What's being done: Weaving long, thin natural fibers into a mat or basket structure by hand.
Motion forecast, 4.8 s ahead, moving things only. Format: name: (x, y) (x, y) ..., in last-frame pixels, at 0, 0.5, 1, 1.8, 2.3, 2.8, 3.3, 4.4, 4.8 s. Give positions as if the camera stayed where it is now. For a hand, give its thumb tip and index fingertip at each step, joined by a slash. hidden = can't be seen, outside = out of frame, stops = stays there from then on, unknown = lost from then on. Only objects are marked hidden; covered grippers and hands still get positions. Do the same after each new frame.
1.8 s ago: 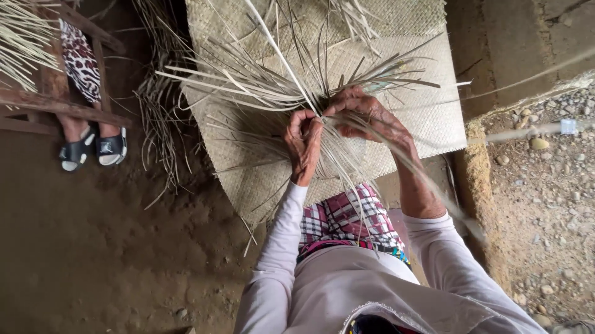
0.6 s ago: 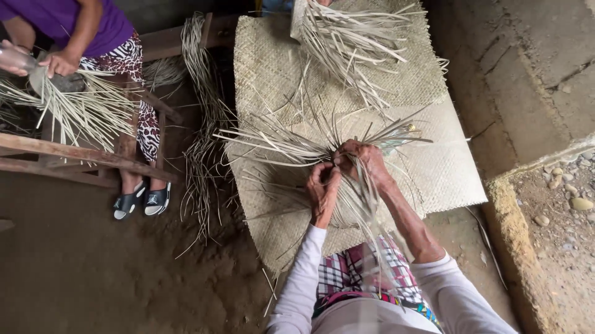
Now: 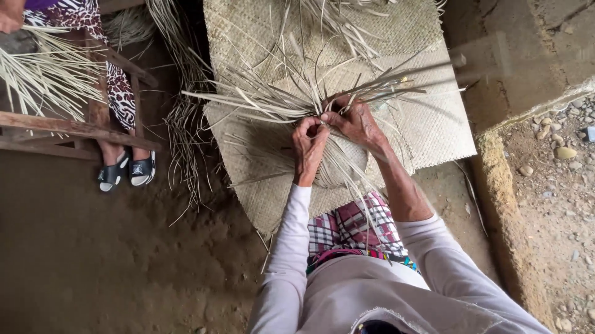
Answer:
partly woven straw basket with long loose strands: (335, 144) (333, 145) (335, 148) (332, 149) (331, 148) (333, 148) (332, 150) (333, 157) (335, 158)
right hand: (319, 116)/(329, 120) (334, 131)/(335, 129) (326, 121)/(334, 123) (326, 119)/(334, 122) (334, 120)/(337, 118) (331, 123)/(335, 122) (327, 121)/(335, 124) (334, 134)/(339, 135) (336, 126)/(340, 125)

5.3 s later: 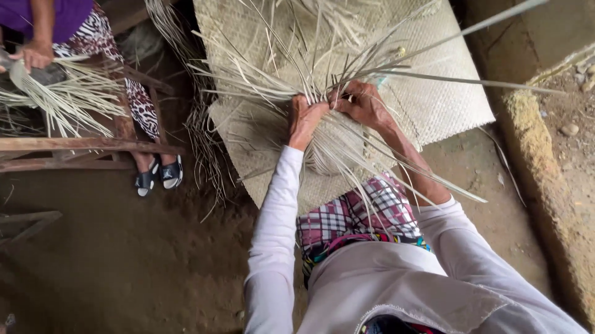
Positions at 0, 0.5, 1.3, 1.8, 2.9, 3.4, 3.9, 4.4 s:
partly woven straw basket with long loose strands: (335, 135) (336, 141) (337, 146) (343, 150) (345, 152) (327, 160) (329, 151) (333, 151)
left hand: (327, 105)/(314, 103) (330, 115)/(314, 112) (328, 124)/(319, 124) (332, 129)/(327, 129) (338, 129)/(334, 131) (339, 116)/(327, 126) (322, 137)/(317, 136) (325, 141)/(322, 136)
right hand: (330, 103)/(334, 101) (333, 117)/(338, 118) (348, 116)/(345, 120) (338, 115)/(337, 115) (339, 120)/(346, 127) (328, 153)/(326, 149) (349, 137)/(338, 124) (341, 150)/(332, 125)

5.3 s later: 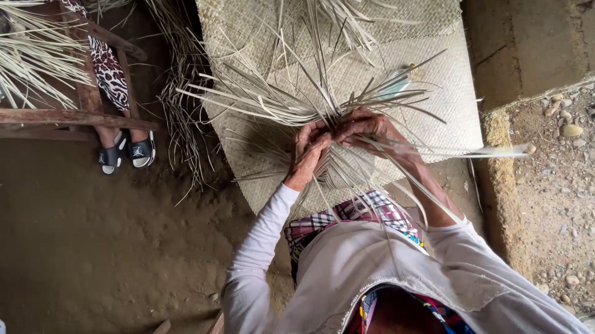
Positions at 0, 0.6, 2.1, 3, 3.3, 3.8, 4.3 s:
left hand: (332, 135)/(328, 126) (335, 129)/(334, 127) (331, 119)/(331, 117) (331, 116)/(330, 116) (335, 118)/(334, 115) (338, 115)/(334, 112) (337, 101)/(333, 102)
right hand: (338, 139)/(340, 140) (352, 136)/(346, 134) (347, 124)/(350, 127) (353, 122)/(353, 123) (351, 115)/(351, 113) (348, 117)/(351, 117) (405, 121)/(356, 156)

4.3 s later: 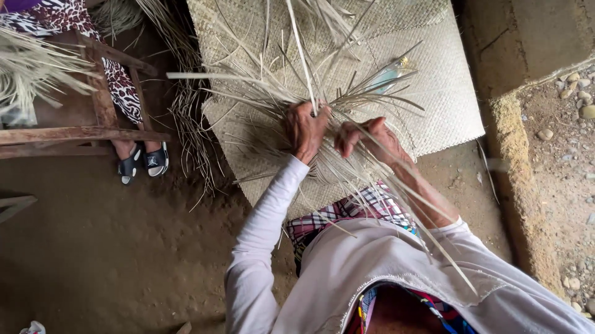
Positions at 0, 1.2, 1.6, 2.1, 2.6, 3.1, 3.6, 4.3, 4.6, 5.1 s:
left hand: (323, 107)/(320, 108) (357, 151)/(352, 144) (359, 150)/(343, 127) (324, 124)/(321, 122) (313, 133)/(310, 138) (316, 137)/(311, 133) (316, 136)/(315, 132) (312, 134)/(313, 130) (319, 134)/(315, 127) (314, 131)/(315, 129)
right hand: (386, 122)/(343, 159) (330, 118)/(334, 119) (336, 122)/(338, 125) (338, 126)/(333, 126) (336, 126)/(329, 125) (335, 139)/(326, 121) (309, 126)/(317, 125) (325, 130)/(325, 129) (312, 124)/(315, 121) (318, 132)/(321, 130)

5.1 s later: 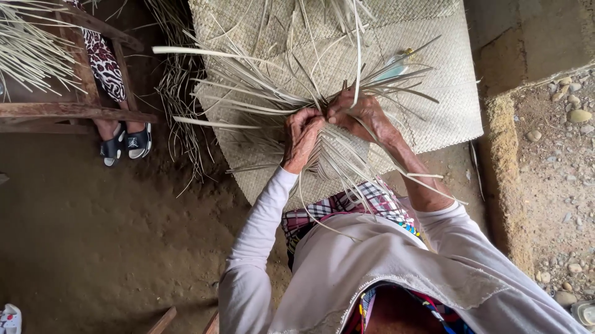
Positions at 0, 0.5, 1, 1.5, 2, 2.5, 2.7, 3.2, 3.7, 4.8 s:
right hand: (328, 119)/(332, 118) (327, 110)/(330, 107) (336, 121)/(336, 121) (340, 108)/(344, 106) (336, 107)/(338, 107) (338, 117)/(341, 117) (338, 108)/(341, 108) (337, 110)/(341, 110) (341, 97)/(340, 97) (343, 103)/(345, 97)

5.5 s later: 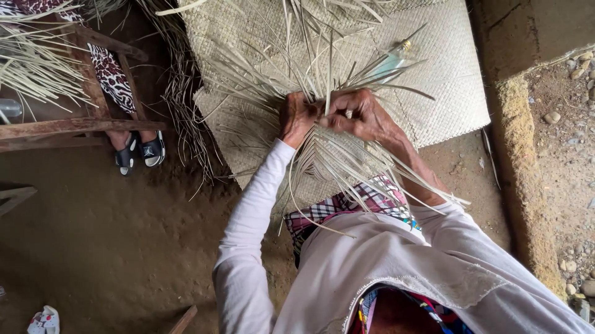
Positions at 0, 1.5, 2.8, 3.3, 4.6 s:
left hand: (317, 101)/(311, 103) (313, 120)/(310, 116) (322, 121)/(318, 115) (316, 116)/(316, 116) (319, 115)/(320, 112)
right hand: (327, 120)/(326, 122) (332, 126)/(316, 108) (306, 110)/(319, 107) (322, 121)/(324, 118) (322, 116)/(319, 104)

